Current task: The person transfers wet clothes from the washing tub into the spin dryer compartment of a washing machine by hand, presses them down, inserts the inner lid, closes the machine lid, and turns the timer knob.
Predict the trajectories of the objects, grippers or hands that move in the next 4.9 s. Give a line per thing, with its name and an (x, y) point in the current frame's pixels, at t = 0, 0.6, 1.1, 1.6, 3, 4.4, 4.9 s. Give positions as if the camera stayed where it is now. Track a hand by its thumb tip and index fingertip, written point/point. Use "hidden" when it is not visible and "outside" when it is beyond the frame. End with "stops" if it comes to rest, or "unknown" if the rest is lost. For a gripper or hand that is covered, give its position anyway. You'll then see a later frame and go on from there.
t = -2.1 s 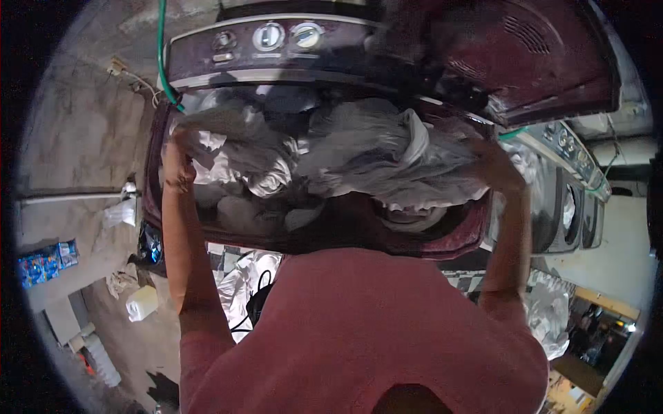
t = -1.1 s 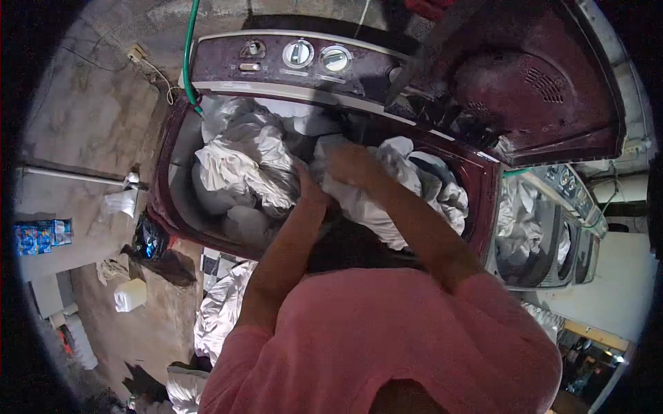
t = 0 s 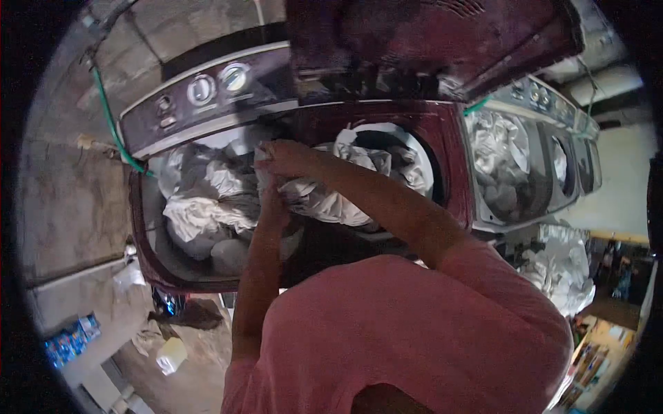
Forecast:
wet white sheet: (337, 191) (367, 172) (390, 168) (368, 184) (378, 180) (374, 191) (374, 186)
left hand: (277, 176)/(287, 172) (363, 177)/(358, 159) (362, 170)/(367, 170) (238, 240)/(227, 225) (231, 259)/(219, 250) stops
right hand: (261, 171)/(264, 152) (409, 177)/(412, 152) (417, 173)/(418, 146) (388, 170)/(383, 151) (355, 176)/(361, 168) (389, 175)/(376, 164) (383, 180)/(362, 176)

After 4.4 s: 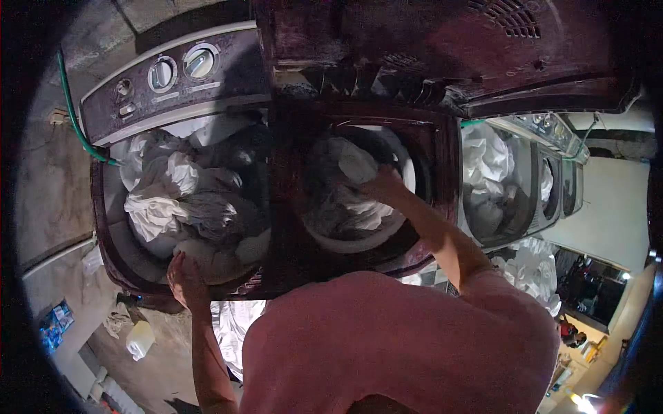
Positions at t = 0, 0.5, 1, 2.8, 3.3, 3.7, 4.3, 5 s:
wet white sheet: (350, 195) (351, 190) (345, 190) (340, 233) (340, 233) hidden hidden hidden
large wet white sheet bundle: (181, 199) (181, 199) (181, 199) (187, 210) (300, 204) (255, 203) (206, 208) (209, 210)
left hand: (195, 265)/(184, 254) (193, 265)/(184, 254) (192, 268)/(182, 257) (217, 253)/(209, 230) (375, 234)/(373, 199) (233, 192)/(219, 179) (116, 233)/(109, 208) (168, 203)/(181, 199)
right hand: (369, 183)/(356, 168) (362, 187)/(339, 181) (321, 171)/(330, 164) (214, 267)/(210, 231) (413, 257)/(435, 205) (362, 187)/(370, 170) (274, 210)/(282, 207) (230, 220)/(229, 212)

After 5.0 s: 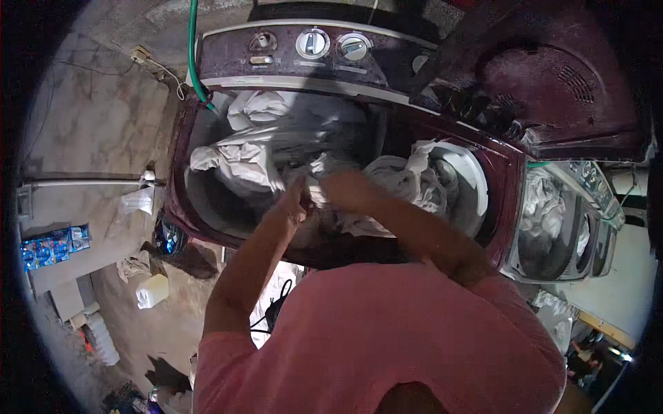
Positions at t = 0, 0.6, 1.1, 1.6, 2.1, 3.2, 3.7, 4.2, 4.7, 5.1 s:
large wet white sheet bundle: (316, 176) (358, 180) (363, 175) (337, 183) (375, 179) (371, 192) (361, 188) (374, 186) (370, 187) (385, 175)
left hand: (300, 149)/(306, 152) (495, 222)/(476, 218) (432, 210)/(421, 213) (286, 212)/(278, 199) (372, 191)/(363, 155) (327, 196)/(327, 200) (350, 191)/(349, 190) (459, 220)/(438, 196) (319, 192)/(301, 175) (311, 178)/(322, 176)
right hand: (337, 189)/(336, 182) (479, 218)/(475, 185) (486, 198)/(484, 190) (335, 175)/(333, 154) (456, 198)/(443, 171) (373, 166)/(369, 153) (357, 169)/(366, 169) (447, 180)/(439, 177) (400, 166)/(399, 135) (337, 192)/(344, 182)

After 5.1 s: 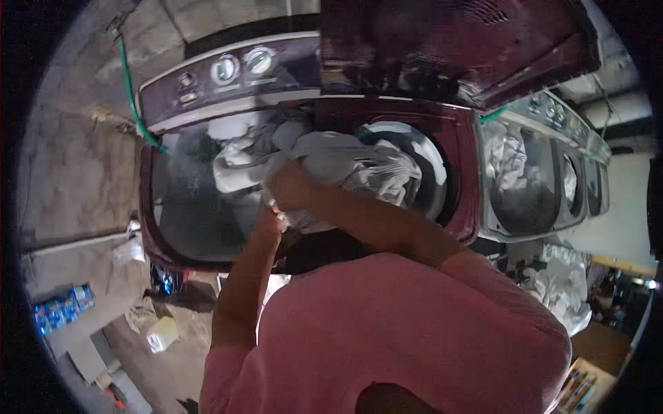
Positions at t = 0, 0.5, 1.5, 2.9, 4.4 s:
large wet white sheet bundle: (331, 171) (330, 189) (322, 184) (335, 167) (327, 179)
left hand: (264, 192)/(274, 187) (274, 175)/(293, 171) (278, 171)/(288, 168) (355, 187)/(361, 181) (243, 175)/(257, 163)
right hand: (281, 199)/(286, 188) (316, 200)/(313, 172) (325, 162)/(319, 147) (394, 185)/(395, 172) (268, 162)/(275, 161)

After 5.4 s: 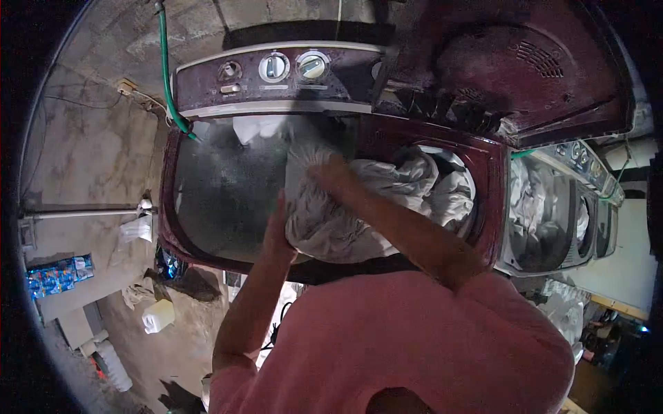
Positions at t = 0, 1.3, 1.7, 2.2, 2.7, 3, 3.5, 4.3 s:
large wet white sheet bundle: (363, 202) (364, 197) (367, 197) (375, 206) (429, 195) (488, 201) (443, 221) (439, 199)
left hand: (283, 197)/(306, 187) (276, 190)/(276, 163) (271, 176)/(282, 155) (272, 186)/(296, 182) (298, 159)/(338, 157) (412, 188)/(435, 184) (419, 200)/(418, 196) (408, 206)/(407, 185)
right hand: (305, 173)/(318, 166) (295, 203)/(309, 189) (292, 197)/(311, 191) (388, 245)/(394, 221) (499, 197)/(512, 178) (528, 192)/(547, 183) (460, 237)/(458, 228) (471, 202)/(471, 192)

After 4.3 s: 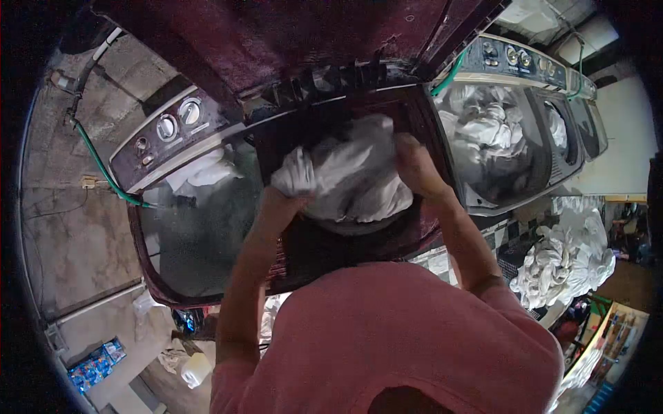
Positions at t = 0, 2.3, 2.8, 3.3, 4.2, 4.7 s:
large wet white sheet bundle: (347, 174) (350, 177) (351, 182) (355, 175) (377, 153) (377, 153)
small wet white cloth: (202, 173) (202, 173) (202, 173) (202, 173) (189, 179) (209, 201)
left hand: (307, 196)/(302, 175) (347, 215)/(336, 212) (352, 195)/(343, 190) (290, 205)/(289, 203) (189, 281)/(186, 283) (206, 280)/(188, 272)
right hand: (393, 160)/(390, 150) (379, 207)/(369, 194) (371, 156)/(375, 149) (330, 173)/(327, 155) (191, 179)/(193, 157) (239, 232)/(238, 223)

